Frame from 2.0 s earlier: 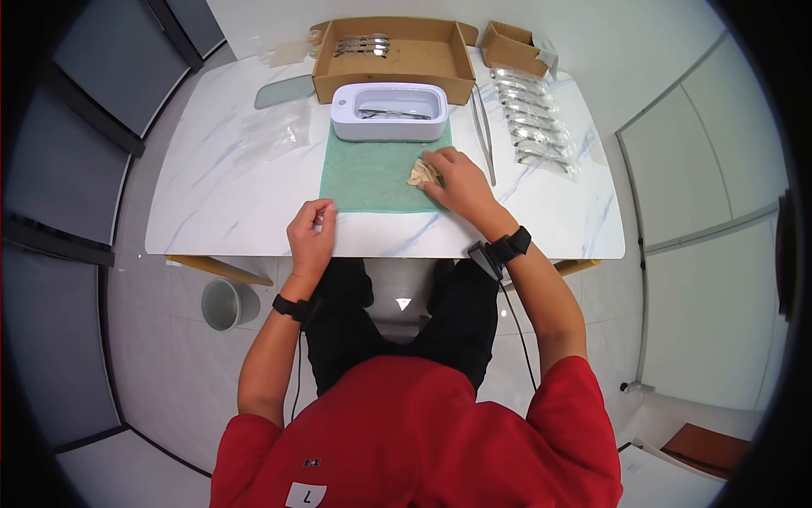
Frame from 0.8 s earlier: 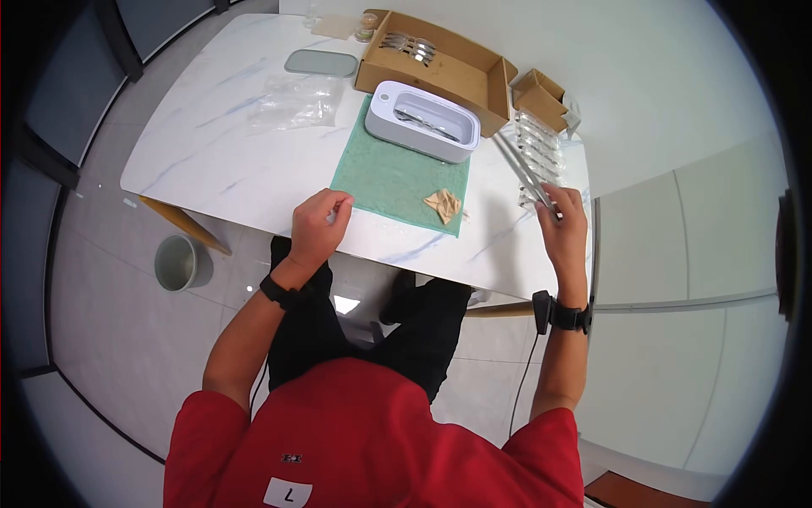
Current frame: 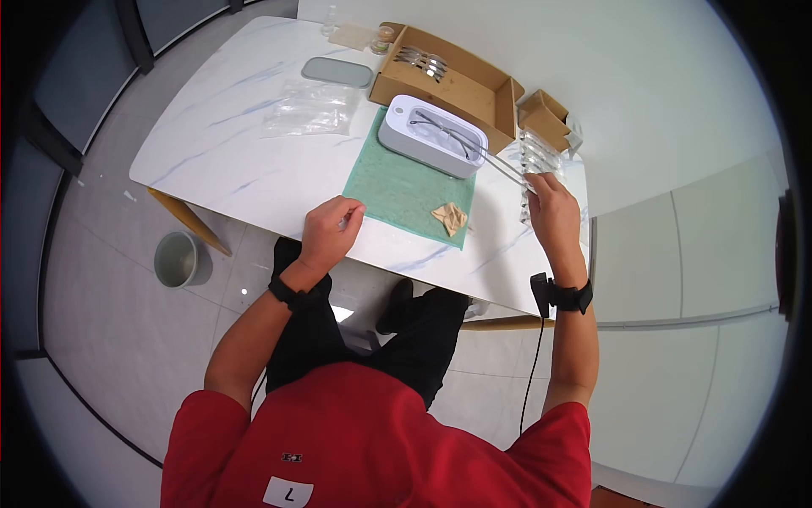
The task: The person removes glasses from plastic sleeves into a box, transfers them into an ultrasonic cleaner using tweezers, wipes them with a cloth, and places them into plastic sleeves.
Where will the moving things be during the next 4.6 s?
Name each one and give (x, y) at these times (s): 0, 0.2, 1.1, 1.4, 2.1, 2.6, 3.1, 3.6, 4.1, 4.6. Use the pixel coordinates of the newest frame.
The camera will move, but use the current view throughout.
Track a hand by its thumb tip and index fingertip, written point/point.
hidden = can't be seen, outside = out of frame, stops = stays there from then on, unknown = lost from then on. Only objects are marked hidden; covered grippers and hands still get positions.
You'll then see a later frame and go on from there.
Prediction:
long metal tweezers: (492, 160) (496, 160) (463, 210) (489, 204) (463, 75) (461, 74) (499, 93) (496, 152) (561, 160) (508, 180)
thin dark-framed glasses: (443, 132) (447, 132) (399, 183) stops
thin dark-framed glasses: (419, 67) (419, 67) (419, 67) (419, 67) (419, 67) (419, 71) (445, 68) (440, 139) stops
left hand: (361, 210)/(358, 209) (360, 211)/(358, 209) (361, 209)/(358, 210) (360, 210)/(358, 210) (361, 213)/(360, 212) (362, 213)/(360, 213) (363, 213)/(360, 214) (362, 213)/(360, 213) (364, 212)/(363, 214) (368, 175)/(380, 157)
right hand: (532, 195)/(529, 179) (538, 199)/(535, 182) (503, 238)/(498, 223) (528, 229)/(525, 210) (484, 89)/(481, 86) (483, 91)/(481, 87) (547, 134)/(543, 122) (540, 176)/(534, 163) (558, 194)/(566, 185) (499, 210)/(507, 208)

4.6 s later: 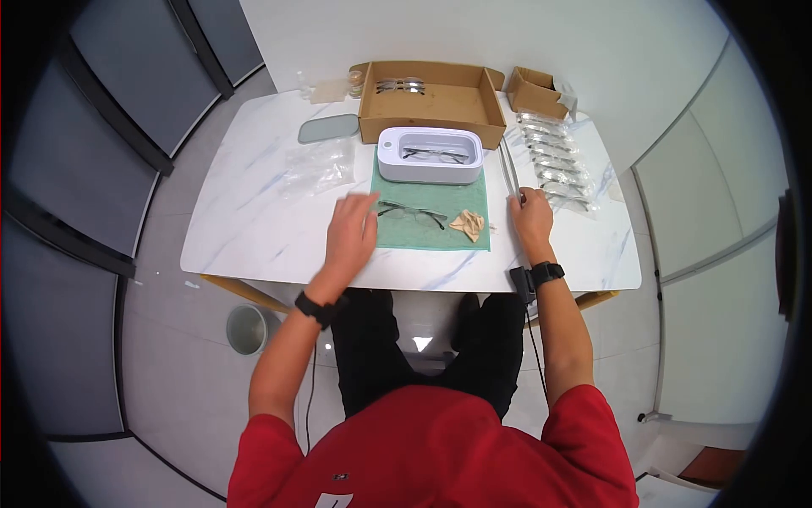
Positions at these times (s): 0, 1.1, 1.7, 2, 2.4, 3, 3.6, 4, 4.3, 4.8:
small beige wiping cloth: (468, 224) (468, 224) (458, 224) (457, 224) (462, 212) (447, 219) (465, 228) (468, 200) (440, 227) (463, 219)
thin dark-framed glasses: (412, 213) (412, 213) (415, 216) (417, 217) (421, 208) (435, 204) (444, 213) (437, 213) (440, 205) (424, 223)
left hand: (371, 214)/(376, 195) (376, 185)/(386, 169) (383, 213)/(381, 206) (385, 217)/(383, 210) (397, 220)/(395, 223) (411, 228)/(416, 228) (415, 233)/(420, 233) (414, 238)/(417, 238) (416, 236)/(421, 237) (393, 242)/(395, 240)
right hand: (514, 200)/(523, 195) (528, 194)/(530, 192) (467, 231)/(465, 221) (468, 229)/(466, 221) (466, 226)/(470, 210) (444, 227)/(448, 216) (463, 236)/(467, 222) (473, 210)/(477, 200) (451, 225)/(451, 216) (461, 215)/(461, 202)

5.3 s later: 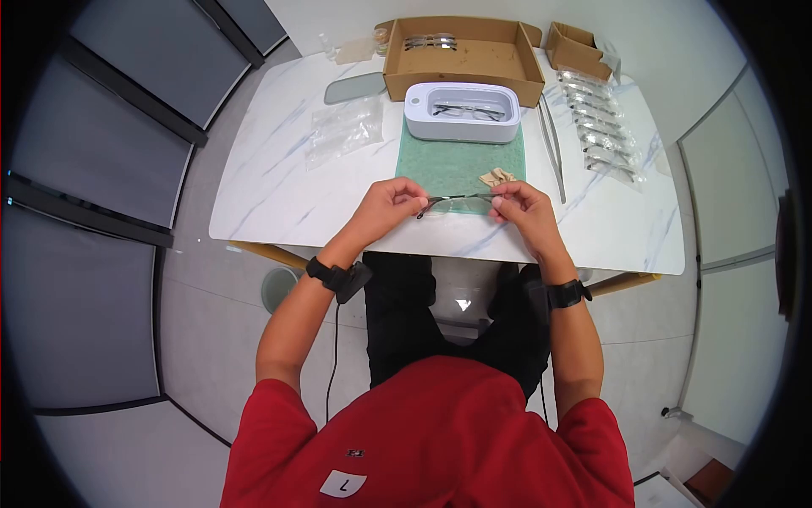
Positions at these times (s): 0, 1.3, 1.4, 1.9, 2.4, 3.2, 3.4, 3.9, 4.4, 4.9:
thin dark-framed glasses: (457, 201) (420, 174) (416, 176) (389, 184) (408, 195) (494, 213) (574, 200) (615, 182) stops
clear plastic sleeve: (344, 146) (357, 155) (358, 156) (384, 182) (411, 196) (499, 213) (577, 200) (616, 184) stops
left hand: (424, 199)/(425, 200) (368, 168)/(359, 177) (372, 172)/(362, 180) (414, 203)/(403, 208) (384, 206)/(374, 198) (454, 222)/(446, 206) (465, 224)/(460, 203) (444, 226)/(444, 220) (427, 216)/(427, 212) (380, 193)/(381, 191)
right hand: (495, 202)/(493, 192) (455, 198)/(458, 185) (449, 199)/(451, 186) (421, 208)/(424, 201) (448, 198)/(446, 194) (532, 215)/(531, 201) (606, 200)/(604, 193) (634, 185)/(638, 185) (632, 178)/(646, 169) (494, 187)/(492, 169)

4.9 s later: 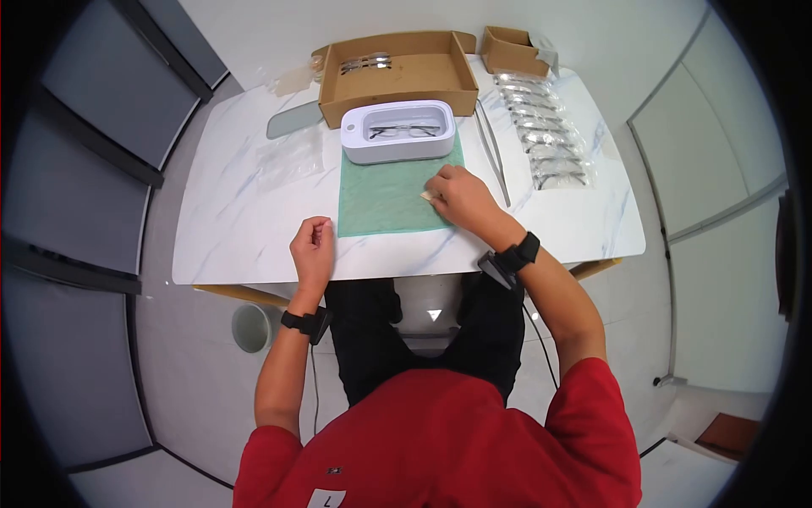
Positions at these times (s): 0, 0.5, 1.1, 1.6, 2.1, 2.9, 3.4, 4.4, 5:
long metal tweezers: (492, 150) (488, 138) (506, 142) (504, 129) (465, 147) (455, 132) (453, 127) (454, 180) (421, 70)
small beige wiping cloth: (429, 196) (441, 208) stops
thin dark-framed glasses: (403, 131) (403, 131) (403, 131) (403, 131) (403, 131) (402, 122) (397, 114) (375, 201) (375, 201)
right hand: (435, 202)/(432, 185) (484, 169)/(492, 148) (511, 166)/(520, 158) (526, 178)/(527, 152) (506, 168)/(496, 149) (494, 149)/(484, 135) (505, 156)/(493, 138) (499, 194)/(481, 172) (453, 91)/(450, 75)

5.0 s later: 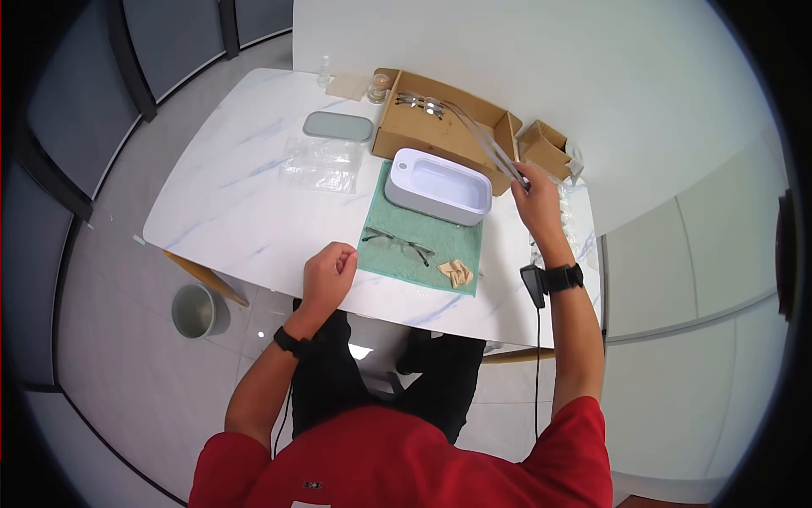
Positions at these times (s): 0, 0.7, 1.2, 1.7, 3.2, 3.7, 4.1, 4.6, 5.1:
long metal tweezers: (490, 146) (457, 113) (466, 124) (456, 116) (527, 217) (547, 231) (529, 237) (528, 250) (528, 250)
thin dark-framed glasses: (420, 107) (420, 107) (420, 107) (420, 106) (445, 186) stops
left hand: (353, 255)/(351, 255) (354, 255)/(351, 255) (354, 255)/(351, 255) (354, 255)/(351, 255) (355, 254)/(353, 255) (352, 251)/(351, 250) (372, 228)/(378, 212) (388, 193)/(406, 170) (388, 188)/(403, 167)
right hand: (513, 180)/(516, 165) (472, 127)/(476, 123) (491, 147)/(493, 139) (475, 132)/(476, 127) (554, 236)/(553, 220) (533, 260)/(541, 252) (509, 260)/(514, 258) stops

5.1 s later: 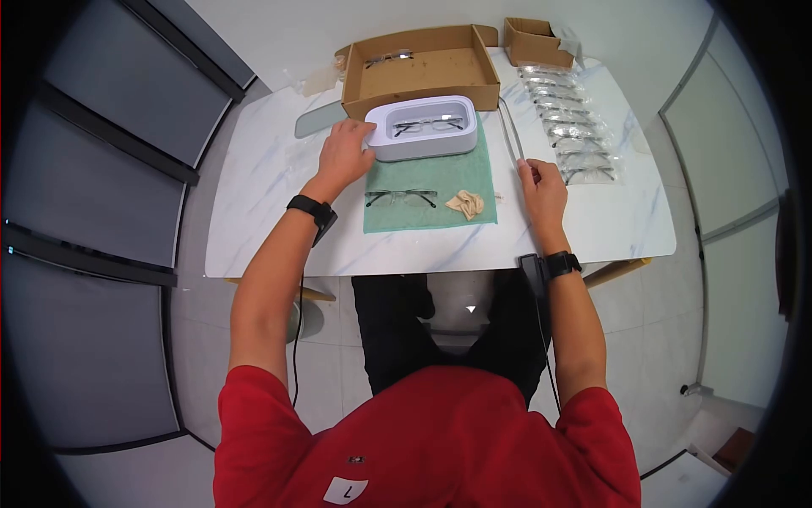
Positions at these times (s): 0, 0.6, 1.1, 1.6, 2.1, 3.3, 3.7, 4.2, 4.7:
small beige wiping cloth: (466, 203) (463, 204) (433, 198) (426, 199) (433, 223) (435, 222) (464, 187) stops
thin dark-framed glasses: (401, 197) (403, 197) (408, 186) (429, 189) (441, 189) (436, 198) (420, 209) (435, 220) (439, 220)
left hand: (364, 152)/(371, 128) (369, 201)/(373, 190) (382, 208)/(387, 212) (402, 221)/(411, 222) (407, 226)/(416, 224) (407, 234)/(413, 234) (389, 236)/(393, 234) (356, 207)/(358, 207) (353, 160)/(339, 169)
right hand: (522, 165)/(529, 167) (480, 195)/(481, 178) (444, 220)/(439, 204) (433, 225)/(422, 211) (435, 232)/(431, 218) (442, 221)/(441, 210) (462, 194)/(464, 174) (470, 219)/(467, 213) (473, 222)/(472, 214)

